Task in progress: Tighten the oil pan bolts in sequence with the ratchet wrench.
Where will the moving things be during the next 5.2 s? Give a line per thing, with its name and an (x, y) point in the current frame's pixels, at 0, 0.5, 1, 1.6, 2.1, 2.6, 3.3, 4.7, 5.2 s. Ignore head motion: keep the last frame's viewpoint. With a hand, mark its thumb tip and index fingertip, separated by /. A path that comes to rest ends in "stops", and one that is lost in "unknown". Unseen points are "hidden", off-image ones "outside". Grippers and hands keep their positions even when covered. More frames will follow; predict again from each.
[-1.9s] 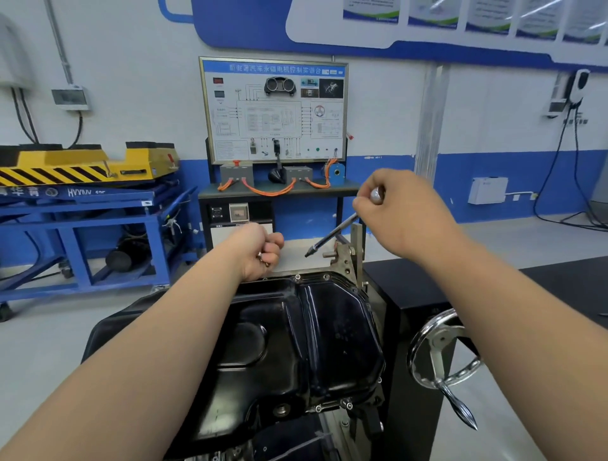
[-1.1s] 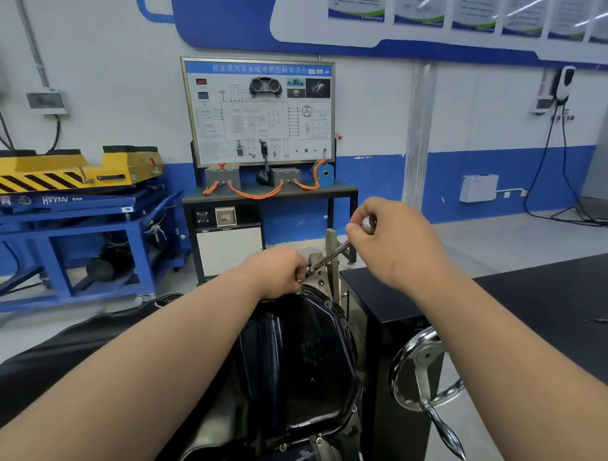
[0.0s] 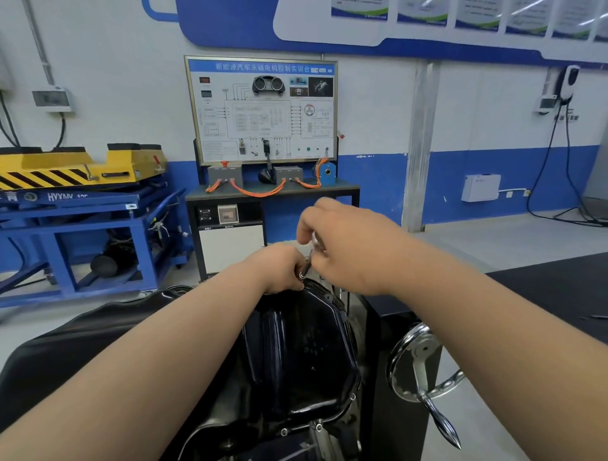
ratchet wrench with red handle and extension bar: (318, 245) (310, 264) (299, 266) (301, 265) (307, 256) (305, 259) (307, 262) (342, 249) (351, 256)
left hand: (301, 283)/(297, 278) (288, 278)/(294, 286) (280, 273)/(287, 283) (284, 269)/(292, 278) (281, 273)/(302, 278) (285, 274)/(299, 281) (303, 285)/(300, 269) (308, 282)/(292, 273) (306, 251)/(306, 255)
right hand: (307, 246)/(297, 239) (302, 244)/(309, 237) (296, 236)/(301, 231) (297, 244)/(291, 230) (308, 229)/(298, 221) (298, 223)/(306, 213) (310, 226)/(310, 225) (350, 202)/(349, 208) (357, 210)/(357, 215)

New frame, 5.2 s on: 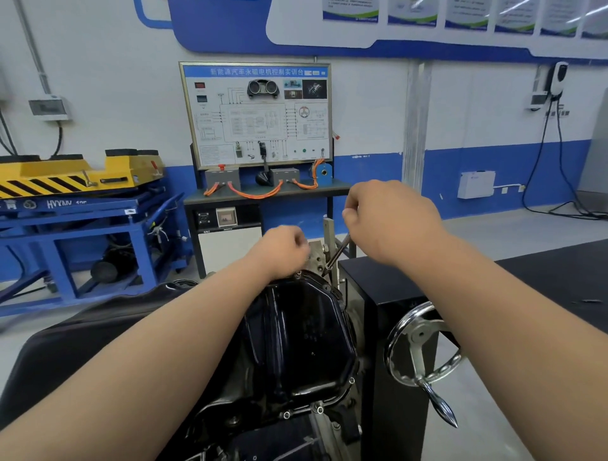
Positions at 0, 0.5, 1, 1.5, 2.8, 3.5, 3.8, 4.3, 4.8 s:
ratchet wrench with red handle and extension bar: (345, 242) (395, 247) (399, 254) (405, 249) (396, 258) (381, 292) (369, 295) (351, 270) (373, 303)
handful of small metal bolts: hidden (350, 287) (341, 291) (332, 296) hidden hidden hidden hidden hidden
left hand: (304, 242)/(303, 247) (320, 275)/(337, 267) (331, 293)/(343, 301) (328, 278)/(341, 283) (333, 273)/(345, 284) (339, 294)/(347, 298) (341, 293)/(353, 303) (340, 279)/(329, 269) (359, 273)/(364, 276)
right hand: (350, 198)/(349, 204) (406, 208)/(402, 218) (405, 218)/(401, 227) (406, 218)/(403, 230) (396, 225)/(397, 237) (382, 282)/(383, 284) (372, 288)/(373, 287) (357, 253)/(357, 254) (351, 271)/(393, 268)

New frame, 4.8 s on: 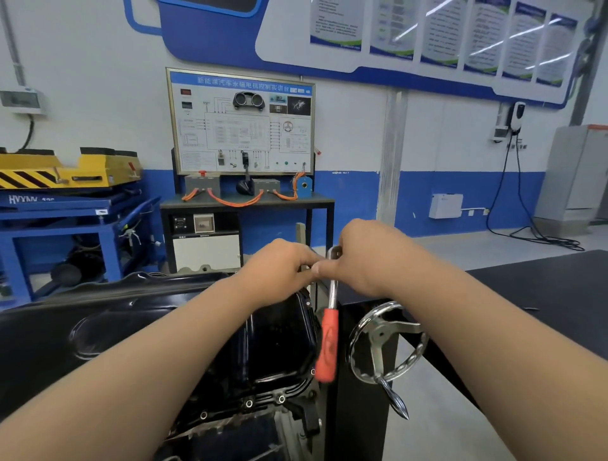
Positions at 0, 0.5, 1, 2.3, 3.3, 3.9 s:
ratchet wrench with red handle and extension bar: (333, 295) (322, 289) (328, 290) (326, 284) (276, 183) (186, 184)
left hand: (322, 269)/(328, 273) (315, 261)/(311, 266) (312, 262)/(311, 271) (314, 260)/(311, 269) (184, 226)/(187, 210) (112, 222)/(121, 229)
right hand: (313, 264)/(350, 262) (305, 239)/(337, 250) (305, 241)/(338, 249) (293, 236)/(325, 237) (278, 154)/(284, 166) (182, 166)/(186, 177)

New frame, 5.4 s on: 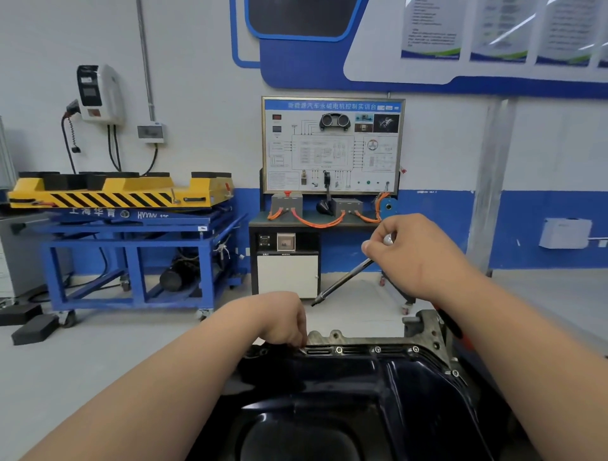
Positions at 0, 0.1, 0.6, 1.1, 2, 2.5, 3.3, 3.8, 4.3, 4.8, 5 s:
ratchet wrench with red handle and extension bar: (371, 259) (370, 262) (371, 264) (373, 268) (338, 307) (331, 314) (296, 352) (306, 408) (355, 407) (362, 389) (315, 327)
left hand: (299, 339)/(306, 342) (300, 339)/(305, 340) (302, 340)/(309, 340) (302, 341)/(310, 343) (300, 343)/(306, 346) (300, 339)/(306, 343) (306, 354)/(309, 360) (300, 349)/(293, 361) (305, 338)/(290, 361) (319, 335)/(306, 345) (320, 335)/(298, 359)
right hand: (362, 238)/(367, 249) (362, 240)/(368, 252) (364, 242)/(371, 254) (366, 246)/(372, 259) (317, 285)/(329, 293) (313, 289)/(325, 294) (303, 319)/(309, 312) (287, 350)/(329, 353) (299, 324)/(333, 340) (296, 336)/(349, 344) (313, 328)/(342, 344)

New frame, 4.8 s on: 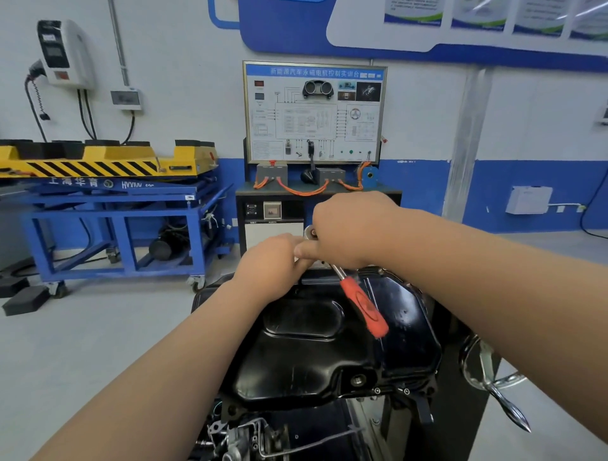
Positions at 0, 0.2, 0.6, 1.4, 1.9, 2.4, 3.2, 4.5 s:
ratchet wrench with red handle and extension bar: (343, 276) (310, 235) (306, 234) (301, 236) (301, 231) (310, 208) (317, 233) (315, 229)
left hand: (312, 248)/(302, 258) (313, 249)/(297, 264) (306, 248)/(296, 263) (304, 249)/(299, 265) (304, 248)/(296, 263) (248, 246)/(259, 233) (251, 226)/(262, 233) (284, 256)/(274, 264)
right hand: (298, 236)/(335, 237) (309, 230)/(330, 232) (304, 229)/(326, 235) (307, 231)/(319, 234) (311, 222)/(306, 225) (303, 203)/(314, 211) (319, 219)/(318, 224) (312, 214)/(313, 219)

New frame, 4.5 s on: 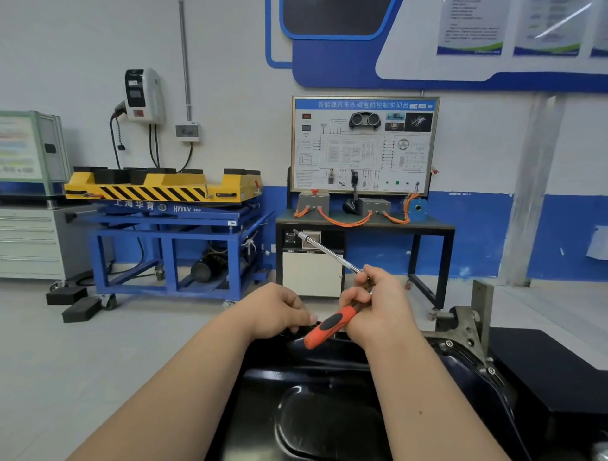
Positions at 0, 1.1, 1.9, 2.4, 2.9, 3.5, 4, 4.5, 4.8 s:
ratchet wrench with red handle and extension bar: (359, 285) (360, 290) (356, 289) (358, 291) (353, 271) (319, 284) (314, 289) (320, 284) (316, 282)
left hand: (319, 316)/(305, 324) (321, 314)/(308, 326) (304, 310)/(300, 318) (292, 321)/(300, 328) (298, 329)/(301, 329) (292, 324)/(290, 325) stops
right hand: (356, 267)/(356, 273) (356, 267)/(357, 273) (354, 267)/(356, 274) (354, 267)/(355, 272) (344, 244)/(342, 245) (312, 288)/(309, 288) (303, 293)/(299, 289) (309, 291)/(303, 289) (307, 288)/(301, 287)

